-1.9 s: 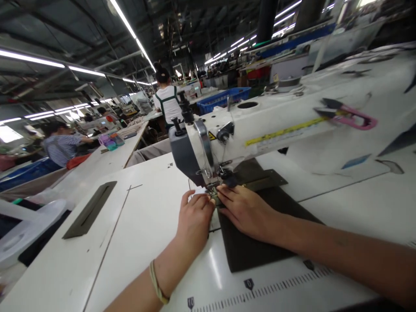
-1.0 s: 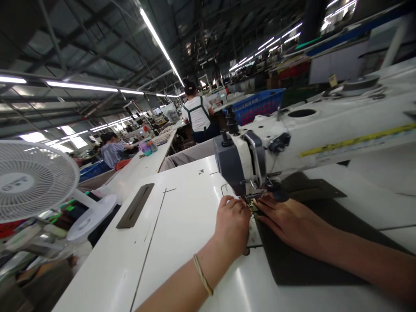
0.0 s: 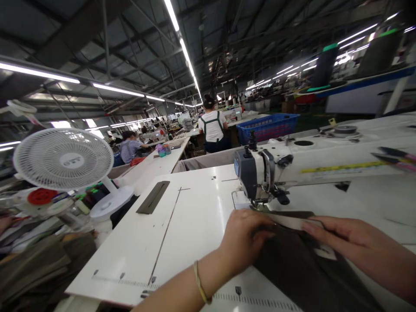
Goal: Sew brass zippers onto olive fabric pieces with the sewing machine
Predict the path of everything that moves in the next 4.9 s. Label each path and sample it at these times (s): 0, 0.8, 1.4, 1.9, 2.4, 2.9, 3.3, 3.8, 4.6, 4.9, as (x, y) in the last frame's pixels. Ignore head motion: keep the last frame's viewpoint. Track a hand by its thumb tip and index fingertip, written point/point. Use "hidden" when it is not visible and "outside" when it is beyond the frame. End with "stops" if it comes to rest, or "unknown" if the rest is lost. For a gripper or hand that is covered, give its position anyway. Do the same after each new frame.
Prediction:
olive fabric panel with brass zipper: (299, 256) (312, 254) (312, 257) (308, 259) (310, 267) (305, 257) (309, 256) (304, 253) (303, 247) (300, 246)
left hand: (272, 233)/(274, 225) (268, 213)/(270, 214) (261, 239)/(268, 235) (259, 234)/(258, 233) (255, 229)/(260, 231) (263, 222)/(269, 222) (263, 222)/(270, 222) (257, 224)/(262, 222) (259, 228)/(265, 224) (258, 224)/(265, 219)
right hand: (297, 220)/(299, 239) (244, 276)/(242, 281) unknown

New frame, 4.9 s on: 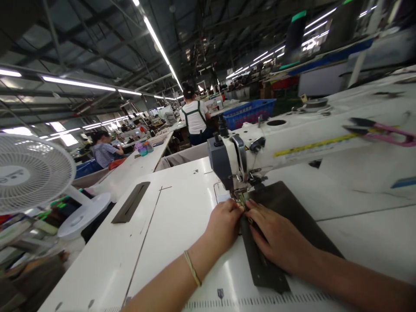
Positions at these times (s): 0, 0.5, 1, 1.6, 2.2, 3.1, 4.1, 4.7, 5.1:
olive fabric panel with brass zipper: (280, 234) (278, 234) (280, 231) (277, 230) (268, 215) (263, 209) (263, 207) (270, 199) (270, 202)
left hand: (239, 217)/(246, 211) (244, 237)/(252, 229) (245, 236)/(252, 233) (248, 235)/(251, 228) (243, 221)/(247, 218) (235, 219)/(240, 215) (239, 215)/(246, 208) (248, 224)/(238, 214) (246, 231)/(250, 230)
right hand: (254, 223)/(243, 217) (276, 275)/(258, 259) (278, 265)/(256, 260) (255, 224)/(247, 209) (250, 211)/(243, 200) (248, 194)/(247, 204) unknown

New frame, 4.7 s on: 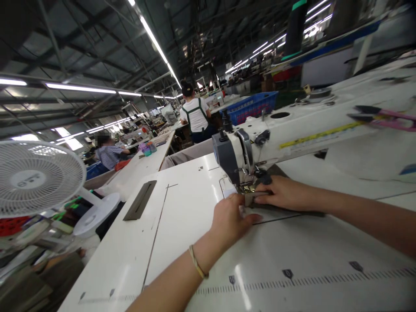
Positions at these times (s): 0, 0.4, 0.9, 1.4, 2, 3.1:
olive fabric panel with brass zipper: (276, 191) (276, 193) (278, 192) (277, 191) (275, 185) (268, 185)
left hand: (256, 216)/(245, 207) (254, 223)/(257, 221) (254, 217)/(258, 215) (254, 214)/(257, 215) (246, 202)/(248, 204) (248, 200)/(246, 204)
right hand: (256, 200)/(258, 207) (271, 221)/(254, 216) (271, 218)/(254, 214) (269, 215)/(254, 212) (261, 200)/(247, 200) (256, 196)/(248, 197)

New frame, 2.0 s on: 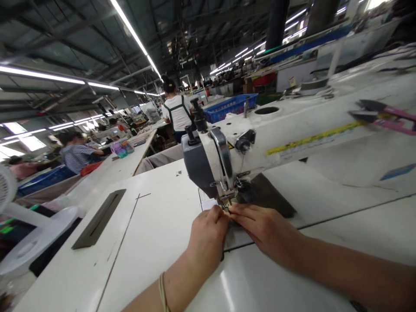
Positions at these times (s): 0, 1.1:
right hand: (244, 218)/(228, 217) (238, 211)/(229, 212)

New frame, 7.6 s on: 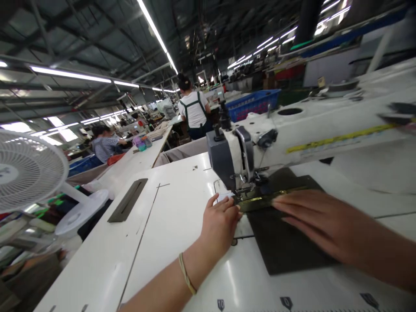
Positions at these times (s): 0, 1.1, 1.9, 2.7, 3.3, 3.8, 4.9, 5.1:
olive fabric panel with brass zipper: (289, 221) (298, 222) (286, 217) (300, 219) (334, 308) outside outside outside
left hand: (239, 212)/(243, 212) (240, 205)/(243, 210) (237, 202)/(240, 203) (244, 221)/(246, 218) (255, 277)/(254, 248) outside outside outside
right hand: (295, 220)/(278, 208) (256, 203)/(243, 204) (253, 200)/(243, 201) (259, 226)/(261, 199) outside outside unknown

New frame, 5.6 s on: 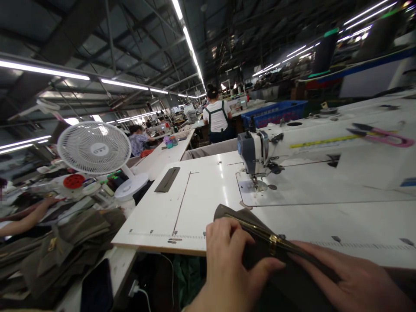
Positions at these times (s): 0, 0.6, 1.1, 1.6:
olive fabric panel with brass zipper: (280, 264) (261, 270) (255, 263) (261, 260)
left hand: (270, 250)/(251, 241) (245, 252)/(246, 256) (218, 234)/(220, 239) (231, 250)/(232, 235)
right hand: (299, 258)/(280, 245) (285, 266)/(268, 243) (288, 263)/(271, 245) (278, 258)/(269, 241)

